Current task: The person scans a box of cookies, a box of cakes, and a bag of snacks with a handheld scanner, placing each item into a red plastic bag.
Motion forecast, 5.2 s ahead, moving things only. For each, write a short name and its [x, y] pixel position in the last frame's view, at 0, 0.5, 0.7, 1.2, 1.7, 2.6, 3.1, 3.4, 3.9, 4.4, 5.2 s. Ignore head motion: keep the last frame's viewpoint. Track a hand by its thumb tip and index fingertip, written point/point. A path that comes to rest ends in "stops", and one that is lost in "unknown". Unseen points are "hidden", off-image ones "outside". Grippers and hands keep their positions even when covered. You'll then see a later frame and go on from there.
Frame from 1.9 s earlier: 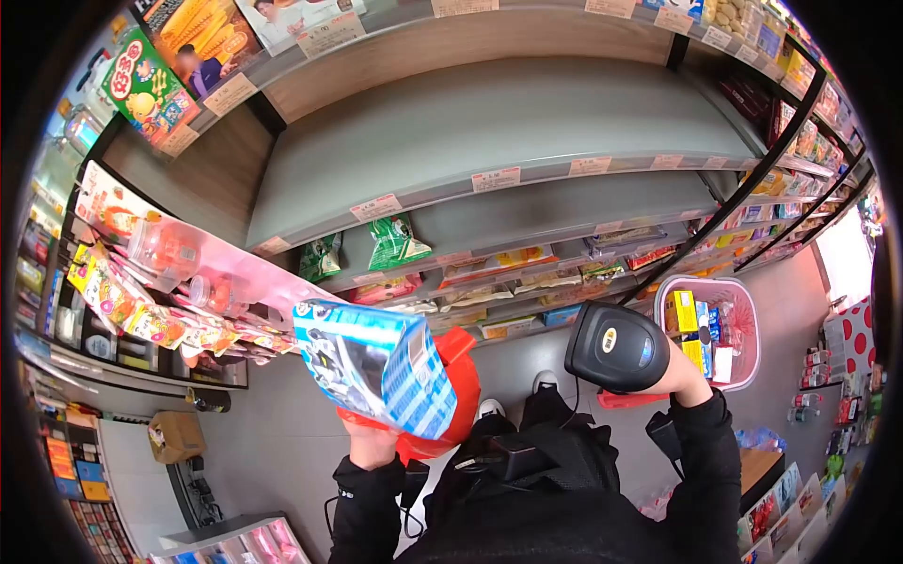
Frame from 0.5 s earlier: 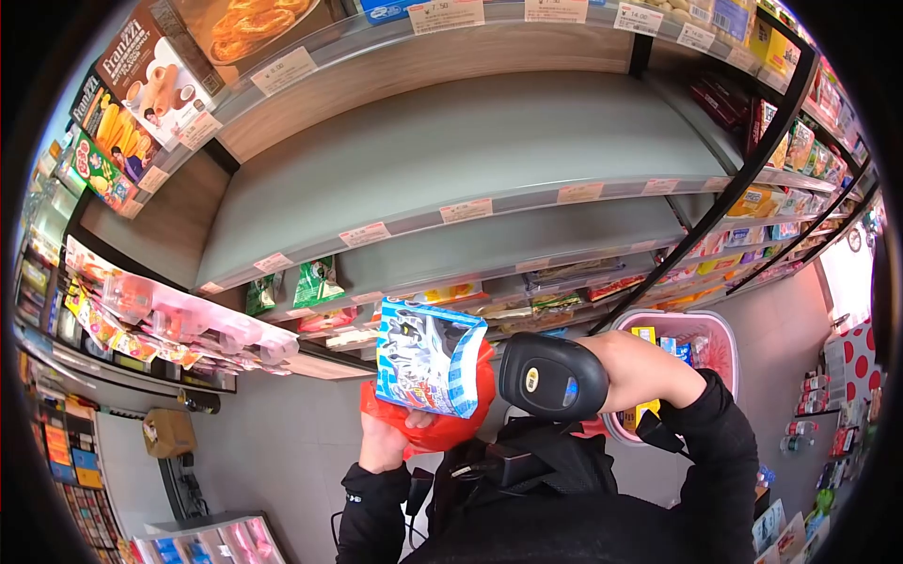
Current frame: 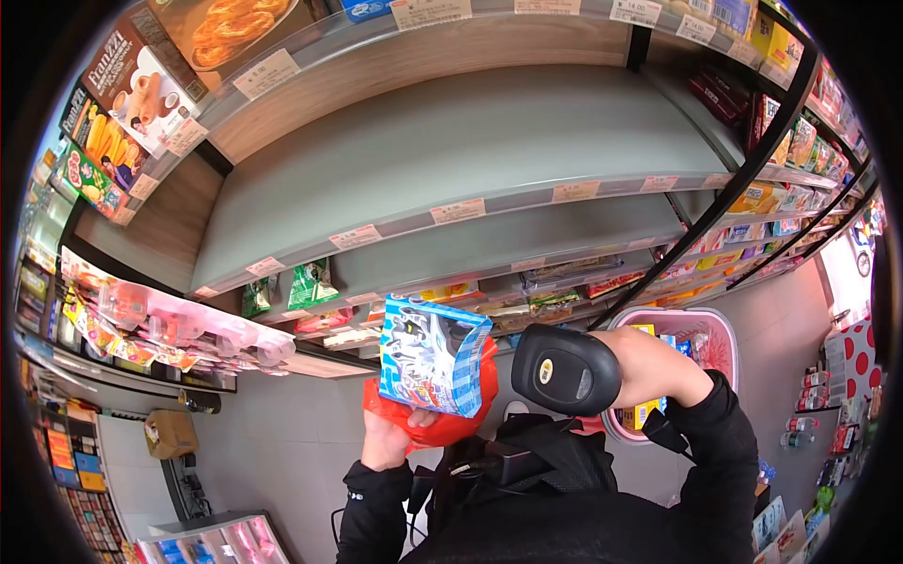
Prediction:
blue cookie box with yellow top: [433, 357] [440, 360] [465, 367] [537, 351] [571, 349] [458, 336] [469, 349] [472, 369] [440, 380] [484, 386] hidden
black handheld barcode scanner: [566, 371] [598, 344] [626, 335] [644, 317] [639, 320] [625, 331] [640, 328] [652, 316] [614, 322] [572, 335] [555, 383]
red plastic bag: [451, 426] [441, 430] [412, 419] [432, 405] [466, 394] [548, 375] [527, 378] [532, 373] [488, 369] [479, 377] [460, 385]
left hand: [376, 370]/[416, 362] [380, 373]/[419, 369] [412, 376]/[437, 374] [495, 363]/[513, 350] [514, 395]/[528, 307] [419, 376]/[415, 302] [451, 391]/[449, 337] [448, 387]/[450, 339] [393, 338]/[409, 331] [494, 356]/[503, 353] [495, 372]/[513, 365]
right hand: [587, 403]/[578, 361] [611, 382]/[603, 342] [625, 387]/[615, 336] [616, 383]/[626, 307] [647, 362]/[637, 338] [624, 373]/[611, 347] [629, 385]/[615, 335] [635, 376]/[623, 323] [604, 370]/[598, 317] [566, 389]/[548, 346] [524, 439]/[518, 395]

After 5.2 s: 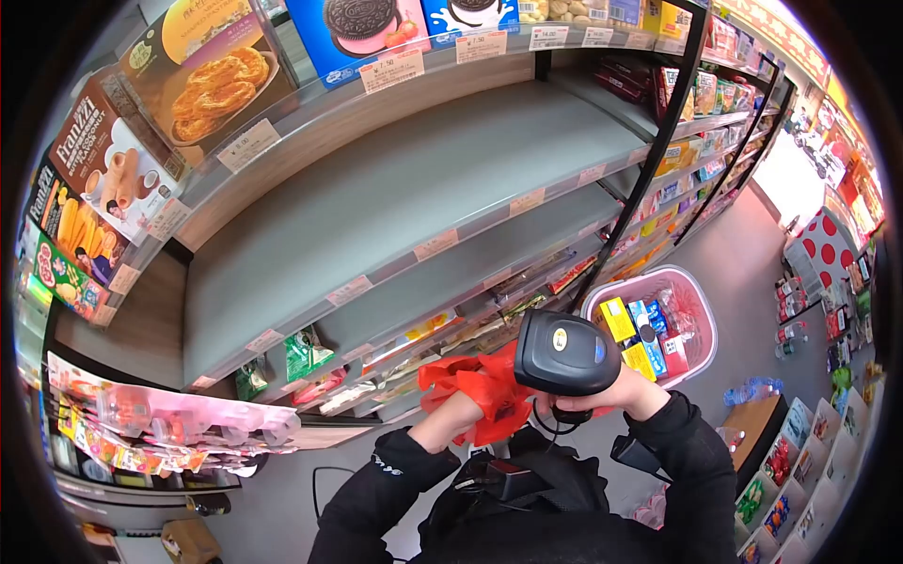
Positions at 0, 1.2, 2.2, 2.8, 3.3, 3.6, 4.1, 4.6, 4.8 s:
black handheld barcode scanner: [566, 354] [577, 379] [539, 389] [566, 398] [599, 386] [707, 329] [731, 308] [655, 326] [620, 322]
red plastic bag: [483, 392] [506, 365] [474, 407] [461, 455] [533, 447] [604, 374] [611, 336] [562, 373] [539, 380]
left hand: [505, 374]/[516, 365] [553, 355]/[561, 330] [529, 345]/[542, 345] [395, 489]/[408, 432] [527, 394]/[526, 365] [562, 354]/[569, 335] [596, 331]/[595, 313] [550, 381]/[549, 358] [526, 393]/[526, 372]
right hand: [558, 409]/[539, 376] [587, 424]/[561, 372] [544, 433]/[523, 397] [541, 464]/[519, 401] [602, 443]/[583, 403] [699, 370]/[684, 326] [718, 348]/[702, 294] [657, 379]/[625, 339] [628, 377]/[590, 335]

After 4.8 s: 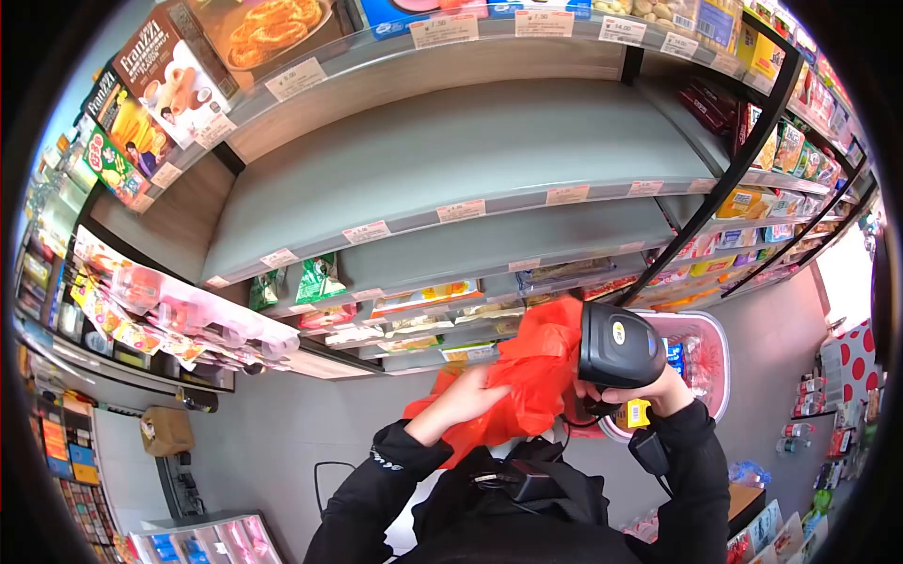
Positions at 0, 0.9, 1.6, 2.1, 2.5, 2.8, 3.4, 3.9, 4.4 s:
black handheld barcode scanner: [621, 348] [462, 351] [399, 302] [409, 299] [488, 283] [501, 290] [510, 312] stops
red plastic bag: [522, 378] [405, 382] [379, 362] [378, 348] [401, 338] [383, 328] [339, 337] [336, 331] [323, 341]
green and white snack bag: [319, 279] [319, 279] [319, 279] [319, 279] [319, 279] [319, 279] [319, 279] [326, 287] [303, 296]
left hand: [508, 387]/[517, 366] [413, 386]/[425, 369] [390, 372]/[388, 345] [392, 352]/[408, 339] [323, 322]/[394, 327] [263, 346]/[331, 296] [324, 312]/[304, 287] [336, 283]/[318, 270] [299, 300]/[289, 279]
right hand: [607, 409]/[587, 351] [449, 399]/[446, 328] [401, 350]/[379, 323] [410, 342]/[398, 321] [485, 331]/[470, 305] [501, 335]/[488, 306] [513, 350]/[506, 318] [504, 342]/[507, 301] [507, 340]/[512, 312]

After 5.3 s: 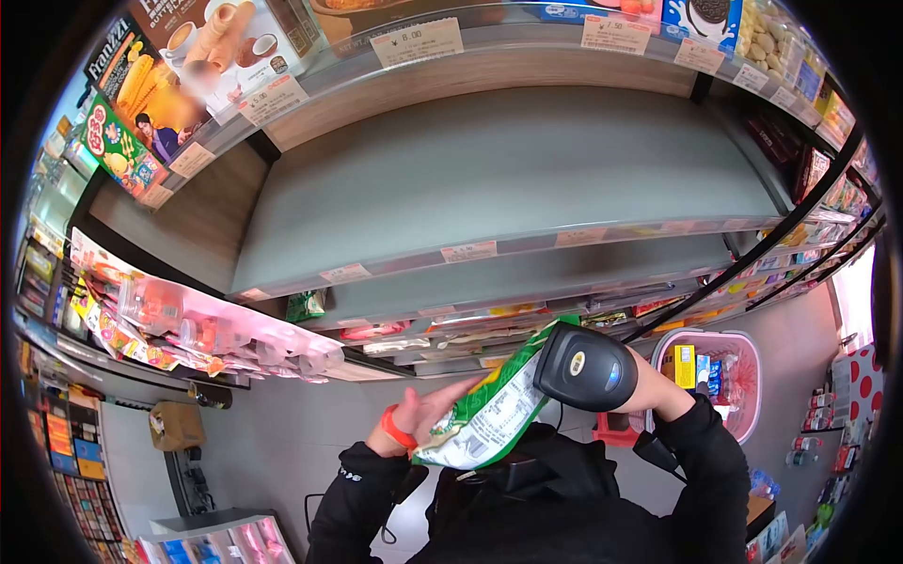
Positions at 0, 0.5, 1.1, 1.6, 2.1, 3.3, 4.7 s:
black handheld barcode scanner: [586, 368] [623, 411] [606, 418] [612, 416] [612, 407] [609, 402] [604, 402]
red plastic bag: [395, 429] [545, 417] [552, 384] [558, 381] [556, 373] [554, 382] [552, 371]
green and white snack bag: [494, 405] [502, 350] [493, 349] [496, 348] [501, 346] [481, 349] [477, 339]
left hand: [414, 390]/[487, 382] [509, 401]/[493, 347] [505, 392]/[466, 335] [513, 393]/[470, 335] [518, 391]/[474, 332] [516, 401]/[450, 350] [509, 389]/[442, 344]
right hand: [589, 413]/[571, 340] [636, 440]/[623, 409] [626, 444]/[615, 421] [631, 442]/[621, 417] [631, 439]/[624, 413] [626, 436]/[609, 414] [625, 437]/[607, 408]

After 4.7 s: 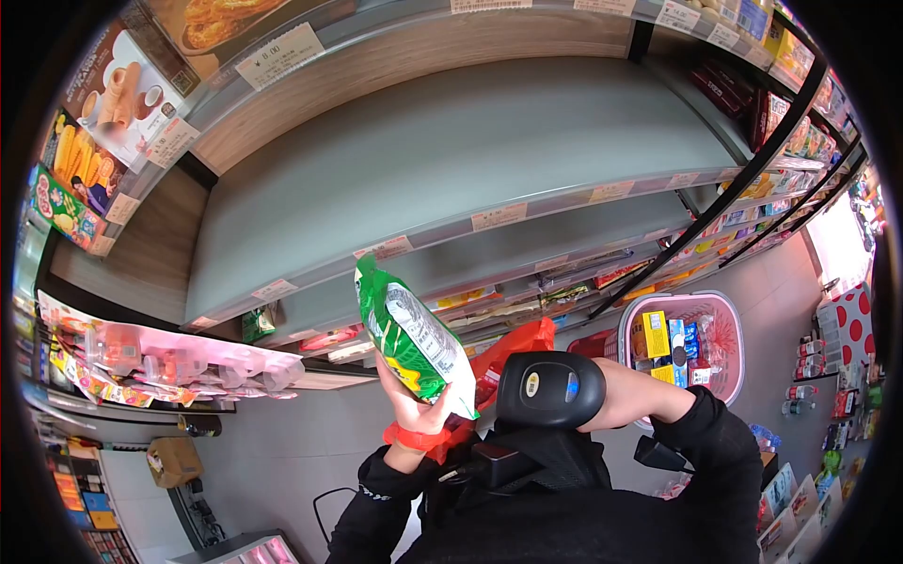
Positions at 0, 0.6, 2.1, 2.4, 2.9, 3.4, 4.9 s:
black handheld barcode scanner: [550, 389] [549, 394] [564, 397] [557, 407] [560, 401] [565, 387] [570, 375]
green and white snack bag: [415, 337] [414, 336] [433, 345] stops
left hand: [453, 385]/[379, 346] [451, 384]/[378, 346] [466, 399]/[412, 344] [473, 401]/[403, 345] [467, 399]/[409, 345] [468, 396]/[411, 342] [474, 402]/[413, 343]
right hand: [578, 425]/[556, 395] [576, 429]/[555, 399] [582, 436]/[566, 402] [582, 443]/[565, 416] [584, 440]/[567, 407] [586, 424]/[570, 397] [588, 419]/[568, 391]

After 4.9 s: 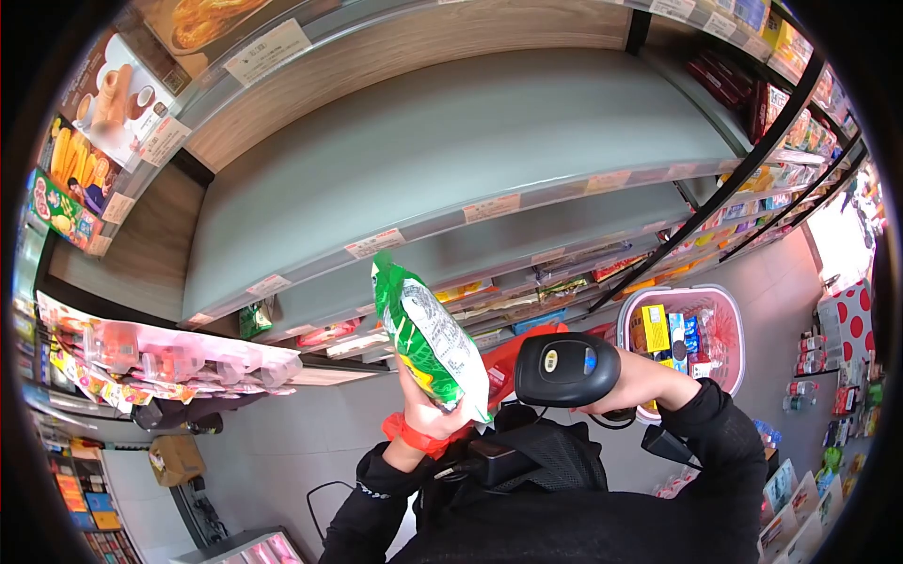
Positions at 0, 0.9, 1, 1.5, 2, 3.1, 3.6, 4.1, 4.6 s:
black handheld barcode scanner: [566, 369] [615, 281] [632, 273] [680, 275] [607, 312] [457, 406] [604, 341] [548, 336] [441, 313]
red plastic bag: [501, 364] [398, 393] [399, 387] [471, 389] [486, 417] [486, 419] [455, 388] [357, 376] [317, 397]
green and white snack bag: [430, 338] [521, 380] [538, 374] [593, 317] [547, 361] hidden [437, 387] [347, 382] hidden
left hand: [469, 397]/[407, 337] [479, 414]/[517, 374] [503, 405]/[527, 367] [526, 339]/[514, 299] [534, 324]/[520, 283] [450, 324]/[468, 289] [418, 360]/[434, 323] [316, 342]/[326, 326] [253, 328]/[237, 315]
right hand: [584, 414]/[564, 385] [594, 339]/[588, 295] [606, 330]/[606, 277] [655, 318]/[659, 284] [595, 358]/[584, 301] [473, 416]/[446, 406] [609, 379]/[598, 332] [549, 383]/[547, 335] [447, 363]/[440, 309]

